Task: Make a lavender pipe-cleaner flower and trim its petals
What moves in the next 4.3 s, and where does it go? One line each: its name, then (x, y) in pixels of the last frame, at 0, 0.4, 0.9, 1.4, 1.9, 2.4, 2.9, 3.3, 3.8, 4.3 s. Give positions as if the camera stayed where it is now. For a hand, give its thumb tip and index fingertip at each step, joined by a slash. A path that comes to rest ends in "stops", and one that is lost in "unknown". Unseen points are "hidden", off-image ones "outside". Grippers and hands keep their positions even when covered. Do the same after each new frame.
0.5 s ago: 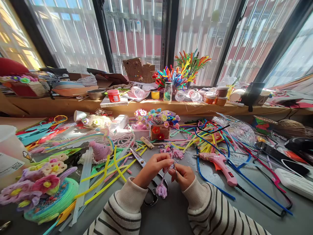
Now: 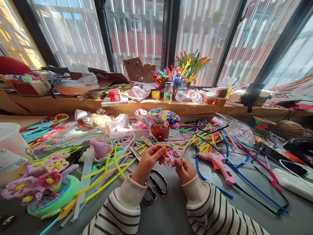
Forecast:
lavender pipe-cleaner flower: (167, 159) (167, 151) (162, 137) (157, 138) (154, 135) (154, 136) (153, 133) (147, 136) (158, 136) (168, 146)
small metal scissors: (181, 157) (180, 158) (180, 160) (172, 164) (166, 175) (163, 177) (168, 170) (175, 163) (174, 165) (176, 162)
left hand: (166, 149)/(170, 148) (163, 147)/(170, 148) (169, 152)/(165, 144) (163, 147)/(163, 146) (158, 145)/(159, 143) (159, 145)/(159, 143) (156, 143)/(157, 141) (153, 142)/(152, 140) (164, 147)/(163, 144) (169, 151)/(170, 149)
right hand: (174, 160)/(171, 168) (172, 161)/(173, 166) (171, 163)/(170, 166) (165, 171)/(164, 180) (164, 189)/(161, 189) (163, 194)/(165, 196) (163, 178)/(168, 191) (168, 168)/(165, 173) (165, 171)/(164, 177) (171, 165)/(166, 175)

